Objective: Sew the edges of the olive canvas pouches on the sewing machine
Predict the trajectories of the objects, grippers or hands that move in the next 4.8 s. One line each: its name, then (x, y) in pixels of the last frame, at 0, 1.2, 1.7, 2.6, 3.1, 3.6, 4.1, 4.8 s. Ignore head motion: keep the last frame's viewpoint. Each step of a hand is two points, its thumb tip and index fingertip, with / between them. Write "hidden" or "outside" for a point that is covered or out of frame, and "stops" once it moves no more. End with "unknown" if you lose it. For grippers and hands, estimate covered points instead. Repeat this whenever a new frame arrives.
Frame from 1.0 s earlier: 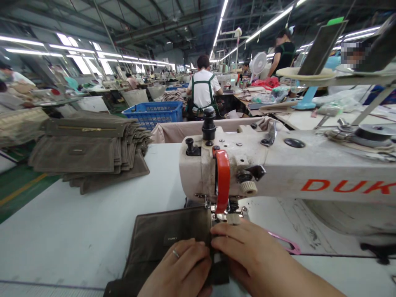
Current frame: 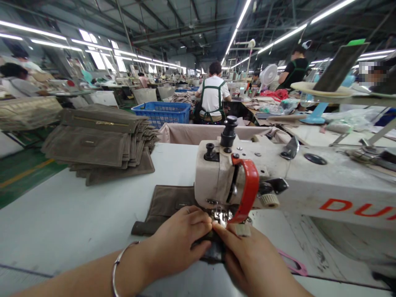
olive canvas pouch: (173, 213) (175, 210) (176, 205) (177, 198) (177, 198) (177, 198) (177, 194) outside
left hand: (210, 242)/(216, 231) (207, 237)/(214, 243) (209, 225)/(215, 232) (211, 217)/(215, 225) (208, 219)/(214, 221) (208, 220)/(215, 223) (206, 224)/(212, 227) outside
right hand: (232, 251)/(211, 226) (224, 243)/(214, 241) (226, 235)/(215, 234) (224, 227)/(215, 221) (224, 226)/(215, 222) (223, 227)/(216, 228) (223, 231)/(213, 225) outside

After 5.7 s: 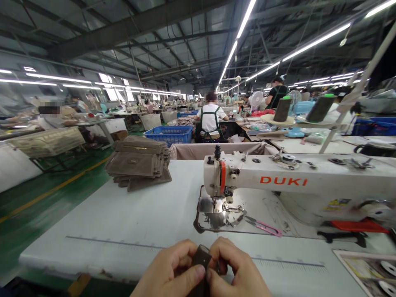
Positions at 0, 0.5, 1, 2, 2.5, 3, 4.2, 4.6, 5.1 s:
olive canvas pouch: (200, 276) (212, 270) (214, 275) (214, 276) (174, 188) (188, 199) stops
pink thread snips: (264, 227) (258, 222) (229, 261) (229, 264) (264, 227) (275, 230) stops
left hand: (207, 267)/(206, 268) (201, 247)/(202, 261) (210, 256)/(213, 258) (213, 260)/(217, 267) (176, 215)/(178, 207) (209, 218)/(215, 217) (214, 216)/(219, 218) stops
right hand: (217, 273)/(214, 274) (266, 230)/(258, 223) (230, 265)/(222, 252) (232, 268)/(224, 260) (259, 229)/(258, 222) (223, 221)/(215, 216) (225, 217)/(217, 214) stops

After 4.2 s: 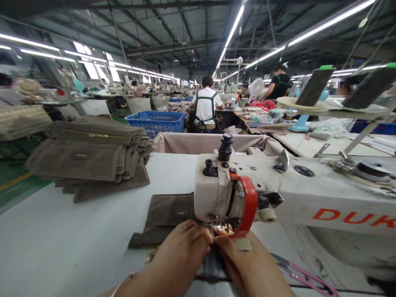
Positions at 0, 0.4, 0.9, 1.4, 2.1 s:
olive canvas pouch: (170, 219) (171, 218) (172, 217) (173, 213) (173, 211)
left hand: (208, 248)/(215, 249) (206, 244)/(214, 245) (208, 241)/(214, 246) (208, 236)/(212, 239) (205, 234)/(211, 238)
right hand: (226, 250)/(213, 245) (225, 253)/(213, 243) (224, 250)/(213, 243) (225, 247)/(213, 237) (226, 245)/(213, 239)

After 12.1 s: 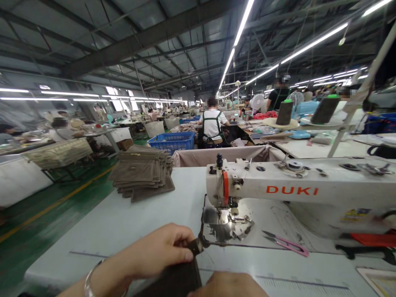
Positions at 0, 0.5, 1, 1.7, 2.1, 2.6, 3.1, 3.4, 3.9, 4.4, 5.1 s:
olive canvas pouch: (176, 279) (189, 224) (190, 223) (191, 224) (191, 223) (193, 225) (192, 225) (191, 225) (192, 215) stops
left hand: (193, 260)/(194, 259) (216, 209)/(216, 208) (215, 227)/(223, 220) (213, 225)/(223, 221) (215, 236)/(222, 221) (213, 240)/(223, 234) (214, 246)/(229, 237) (221, 248)/(229, 239) (218, 237)/(227, 230) (217, 238)/(223, 239) (217, 238)/(223, 241)

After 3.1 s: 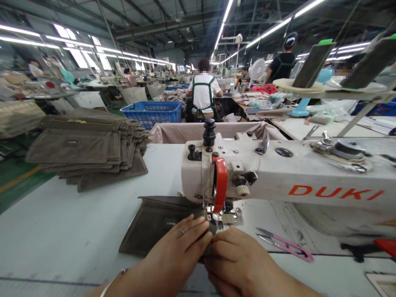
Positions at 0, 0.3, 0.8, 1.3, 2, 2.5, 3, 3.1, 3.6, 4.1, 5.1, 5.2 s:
olive canvas pouch: (164, 226) (164, 224) (166, 212) (169, 211) (168, 209) (170, 200) (169, 188) (169, 188) (157, 251) (173, 262) (183, 246) (182, 243)
left hand: (194, 251)/(214, 238) (203, 252)/(214, 239) (200, 238)/(212, 228) (198, 241)/(206, 241) (198, 241)/(205, 244) (200, 230)/(205, 233) (201, 209)/(204, 211) (201, 207)/(205, 209) (191, 219)/(202, 222) (192, 228)/(201, 232) (172, 219)/(174, 214) (169, 220)/(183, 229)
right hand: (210, 270)/(204, 271) (210, 268)/(204, 270) (211, 258)/(199, 253) (221, 255)/(208, 254) (224, 256)/(204, 246) (221, 245)/(204, 232) (218, 237)/(207, 219) (218, 237)/(207, 219) (219, 238)/(207, 226) (217, 249)/(200, 228) (215, 242)/(205, 239) (214, 240)/(207, 240)

